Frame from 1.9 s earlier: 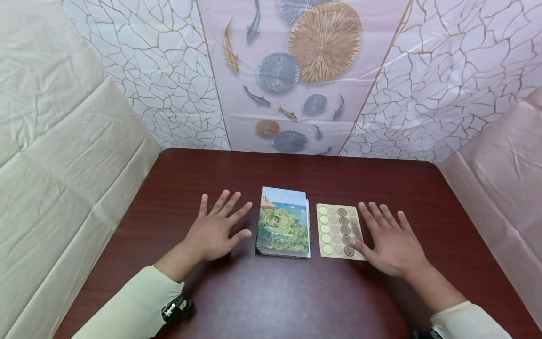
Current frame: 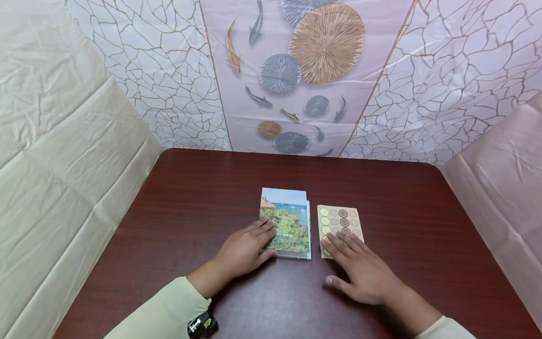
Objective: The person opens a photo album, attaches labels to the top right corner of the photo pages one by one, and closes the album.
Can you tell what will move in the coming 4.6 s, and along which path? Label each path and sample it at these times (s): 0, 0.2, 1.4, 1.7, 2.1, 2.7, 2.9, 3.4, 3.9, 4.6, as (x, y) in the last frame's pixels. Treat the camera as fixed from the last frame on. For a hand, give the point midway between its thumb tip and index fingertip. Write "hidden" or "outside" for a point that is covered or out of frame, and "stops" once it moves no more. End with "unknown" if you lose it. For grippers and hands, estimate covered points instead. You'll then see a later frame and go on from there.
small photo album with landscape cover: (285, 224) (285, 223) (284, 219) (285, 220) (284, 221) (283, 221) (283, 221) (272, 218) (264, 218) (263, 221)
left hand: (282, 239) (281, 239) (275, 230) (274, 229) (272, 229) (263, 227) (260, 225) (230, 217) (215, 224) (222, 238)
right hand: (329, 258) (328, 259) (311, 264) (308, 267) stops

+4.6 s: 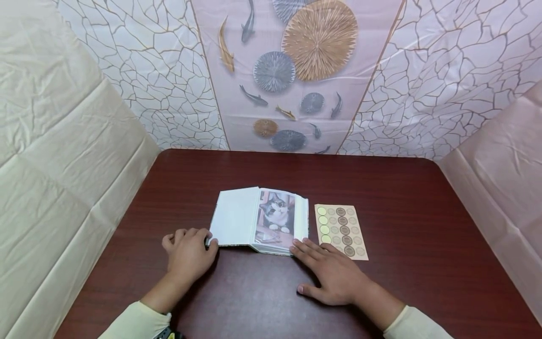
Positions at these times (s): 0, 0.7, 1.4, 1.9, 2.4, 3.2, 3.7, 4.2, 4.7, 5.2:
left hand: (219, 237) (275, 217) (278, 225) unknown

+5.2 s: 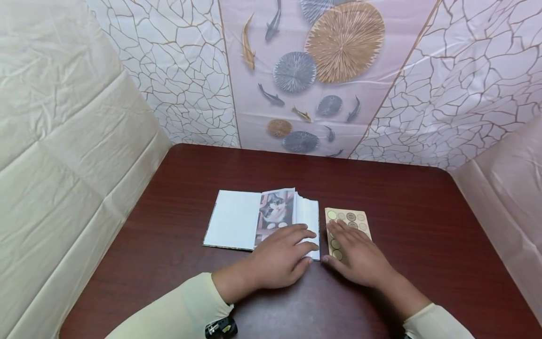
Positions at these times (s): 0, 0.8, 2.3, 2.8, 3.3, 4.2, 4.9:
left hand: (319, 252) (331, 263) (339, 244) (337, 239) (340, 246) (342, 251) (343, 251)
right hand: (331, 239) (346, 243) (349, 239) (349, 242) (350, 247) (352, 255) (355, 258)

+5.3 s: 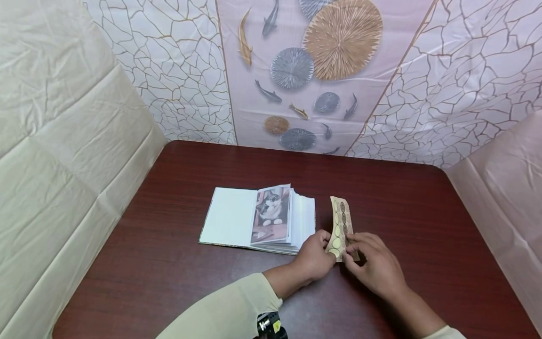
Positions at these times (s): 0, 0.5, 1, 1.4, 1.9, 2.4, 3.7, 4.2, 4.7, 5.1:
round gold sticker label: hidden hidden hidden hidden hidden hidden (350, 253) (351, 248) (352, 242) (352, 239)
left hand: (340, 249) (342, 250) (342, 248) (339, 246) (333, 242) (334, 243) (335, 241) (302, 227) (285, 227) (290, 240)
right hand: (350, 253) (350, 254) (352, 254) (353, 253) (353, 255) (356, 253) (360, 250) (361, 247) (362, 241) (362, 240)

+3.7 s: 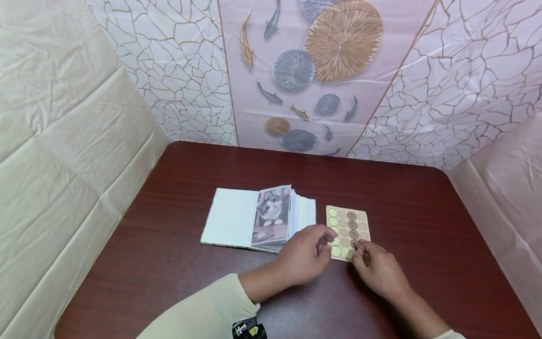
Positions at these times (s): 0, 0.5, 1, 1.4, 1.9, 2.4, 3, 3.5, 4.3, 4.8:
round gold sticker label: (351, 254) (351, 249) (352, 243) (352, 240) (350, 238) (340, 232) (331, 222) (323, 217) (318, 209) (313, 205)
left hand: (336, 241) (303, 227) (286, 228) (291, 241) (295, 250) unknown
right hand: (361, 251) (362, 248) (363, 242) (362, 240) (361, 239) (349, 233) (340, 223) (333, 216) (327, 209) (322, 204)

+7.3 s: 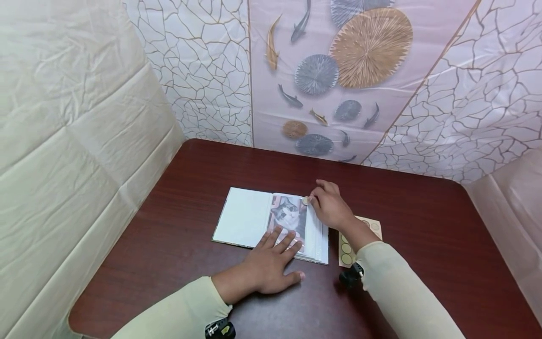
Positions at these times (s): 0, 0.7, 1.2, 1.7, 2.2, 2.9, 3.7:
right hand: (316, 198) (313, 200) (311, 201) (309, 200) (307, 203) (315, 207) (323, 231)

